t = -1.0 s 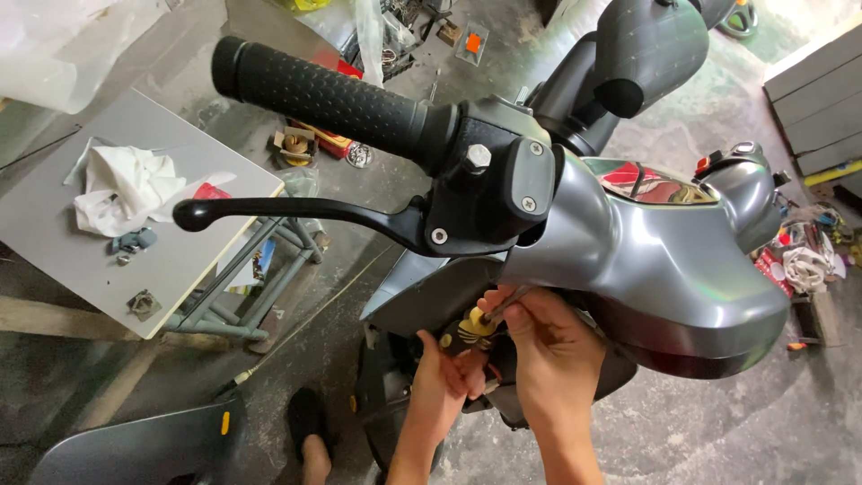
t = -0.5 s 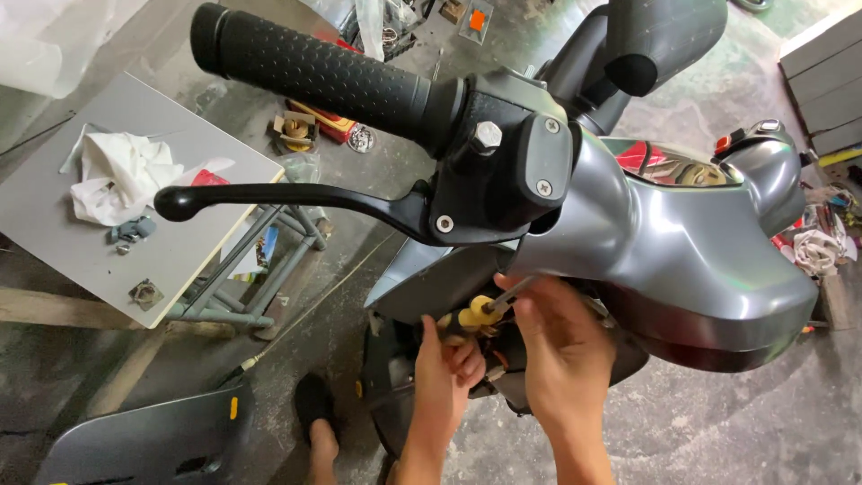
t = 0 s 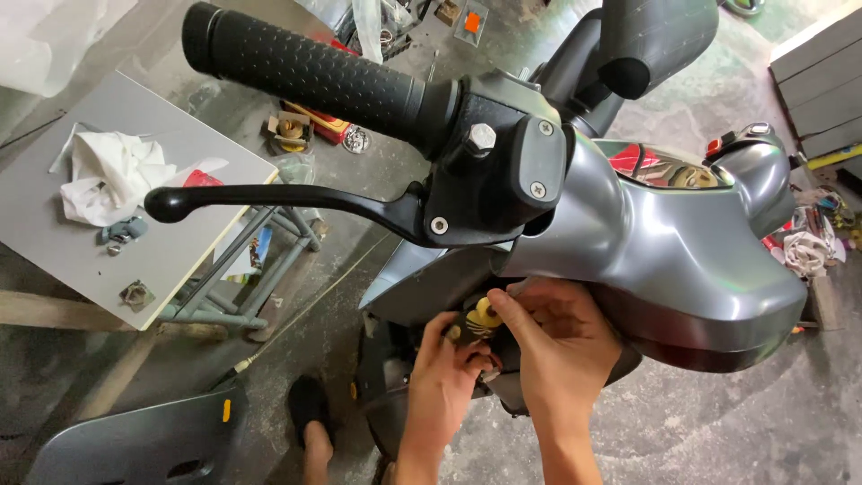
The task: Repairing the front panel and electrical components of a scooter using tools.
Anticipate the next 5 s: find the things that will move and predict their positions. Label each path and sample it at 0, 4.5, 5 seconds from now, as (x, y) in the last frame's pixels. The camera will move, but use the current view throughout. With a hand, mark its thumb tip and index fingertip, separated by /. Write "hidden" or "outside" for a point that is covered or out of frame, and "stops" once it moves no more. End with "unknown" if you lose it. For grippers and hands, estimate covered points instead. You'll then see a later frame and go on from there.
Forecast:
large yellow and black screwdriver: (482, 317) (415, 266) (504, 199)
left hand: (441, 333)/(459, 310) (376, 276)/(400, 255) (481, 231)/(495, 201)
right hand: (503, 296)/(522, 288) (674, 383)/(678, 374) (521, 201)/(552, 182)

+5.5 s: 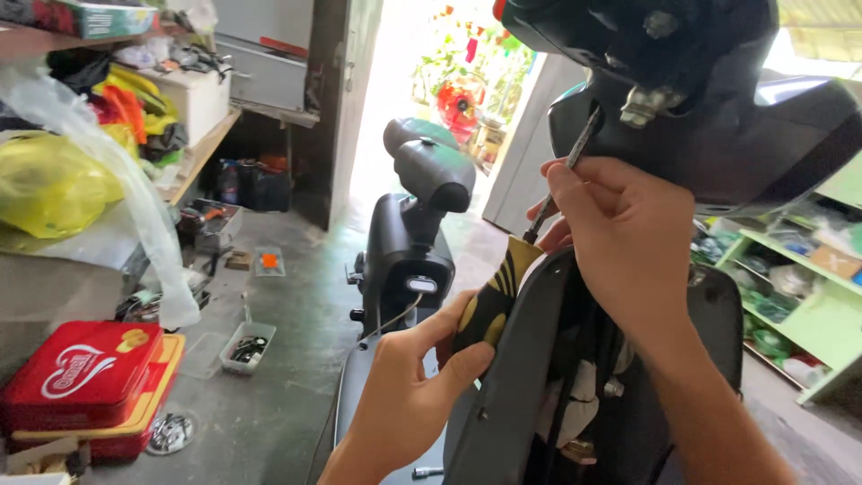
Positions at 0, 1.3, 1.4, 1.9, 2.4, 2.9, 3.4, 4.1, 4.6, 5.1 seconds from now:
large yellow and black screwdriver: (516, 263) (498, 262) (492, 260) (462, 241) (484, 253) (471, 248) (469, 242) stops
gray scooter handlebar assembly: (700, 115) (646, 126) (633, 121) (607, 104) (620, 118) stops
left hand: (488, 355)/(476, 293) (444, 309)/(472, 297) (453, 316)/(469, 301) (430, 297)/(448, 275) (481, 332)/(460, 291) (433, 298)/(467, 295) (413, 283)/(461, 315) (420, 284)/(469, 292) (429, 281)/(472, 301) (449, 301)/(469, 303)
right hand: (553, 175)/(540, 181) (661, 87)/(700, 42) (659, 82)/(673, 50) (526, 59)/(513, 28) (502, 192)/(508, 190) (490, 176)/(490, 182) (483, 170)/(478, 174) (483, 179)/(485, 177) (490, 173)/(486, 168) (481, 178)/(501, 179)

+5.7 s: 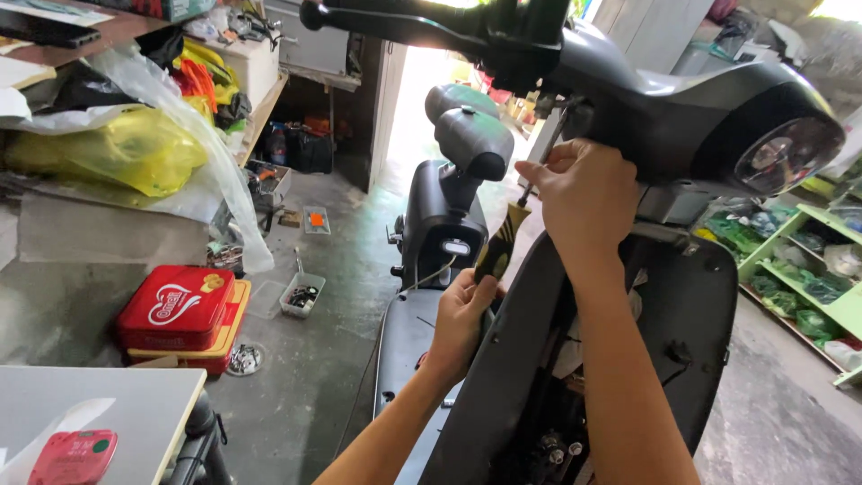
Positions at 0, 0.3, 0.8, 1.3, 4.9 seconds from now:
large yellow and black screwdriver: (512, 224) (514, 226) (511, 225) (511, 230) (482, 266)
left hand: (493, 282)/(496, 277) (462, 267)/(513, 283) (467, 273)/(505, 281) (459, 228)/(460, 202) (417, 289)/(452, 240)
right hand: (521, 167)/(543, 165) (533, 166)/(533, 155) (523, 173)/(543, 154) (520, 167)/(533, 164) (507, 210)/(514, 205)

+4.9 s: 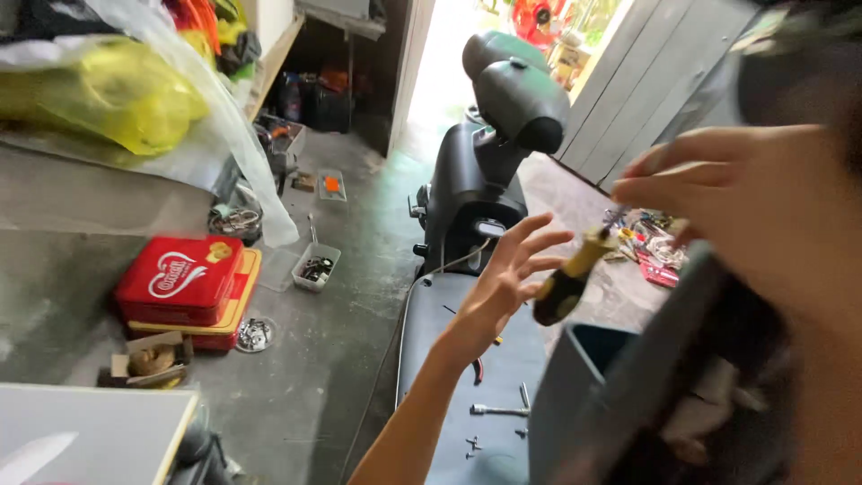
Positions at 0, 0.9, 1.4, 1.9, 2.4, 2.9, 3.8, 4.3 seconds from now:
large yellow and black screwdriver: (587, 255) outside outside outside outside outside (550, 378) (586, 350)
small yellow and blue screwdriver: (494, 339) (494, 339) (494, 339) (494, 339) (494, 339) (494, 339) (494, 339) (501, 313)
left hand: (508, 279)/(545, 217) outside unknown
right hand: (639, 185)/(642, 177) outside unknown

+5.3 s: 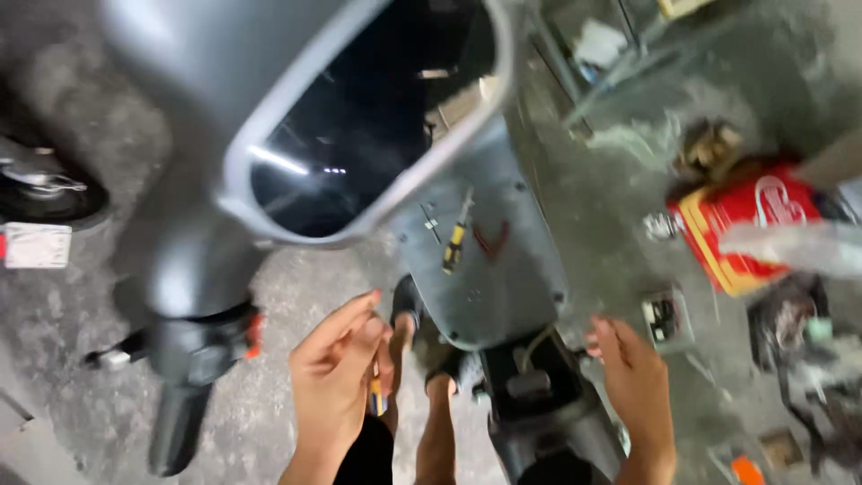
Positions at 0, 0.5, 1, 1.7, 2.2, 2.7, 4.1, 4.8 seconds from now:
small yellow and blue screwdriver: (376, 380) (312, 339) (321, 333) (348, 391) (452, 253) (493, 208) outside (290, 355)
left hand: (376, 329)/(378, 299) (303, 284)/(305, 257) (298, 291)/(286, 276) (303, 290)/(310, 281) (438, 186)/(445, 159) (454, 141)/(459, 116) (330, 414)/(356, 402) (220, 321)/(239, 288)
right hand: (604, 326)/(595, 322) (541, 348)/(541, 337) (535, 362)/(533, 348) (531, 357)/(530, 343) (529, 358)/(530, 342) (531, 361)/(532, 345) (534, 351)/(534, 343) (521, 343)/(526, 331)

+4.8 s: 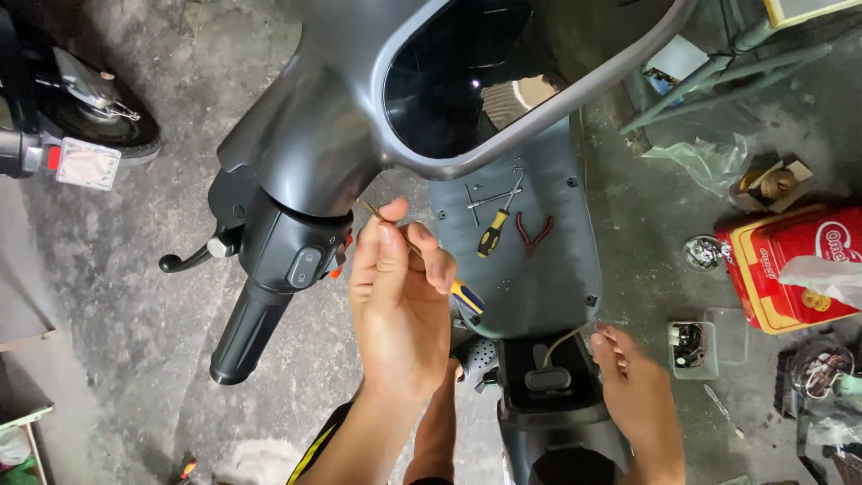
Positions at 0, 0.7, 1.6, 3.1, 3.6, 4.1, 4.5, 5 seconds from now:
small yellow and blue screwdriver: (446, 279) (439, 258) (671, 263) (788, 101) (753, 426) (395, 227) (203, 121) (242, 73)
gray scooter handlebar assembly: (404, 54) (404, 54) (404, 54) (404, 54) (404, 54) (404, 54) (446, 45) outside
left hand: (381, 232)/(402, 205) (382, 228)/(396, 201) (679, 204)/(714, 202) outside (782, 368)/(789, 371) unknown
right hand: (600, 338)/(601, 329) (596, 346)/(599, 335) (602, 353)/(604, 346) (602, 360)/(600, 354) (671, 363)/(678, 356) (515, 345)/(528, 323) (294, 255)/(326, 247) (282, 220)/(294, 234)

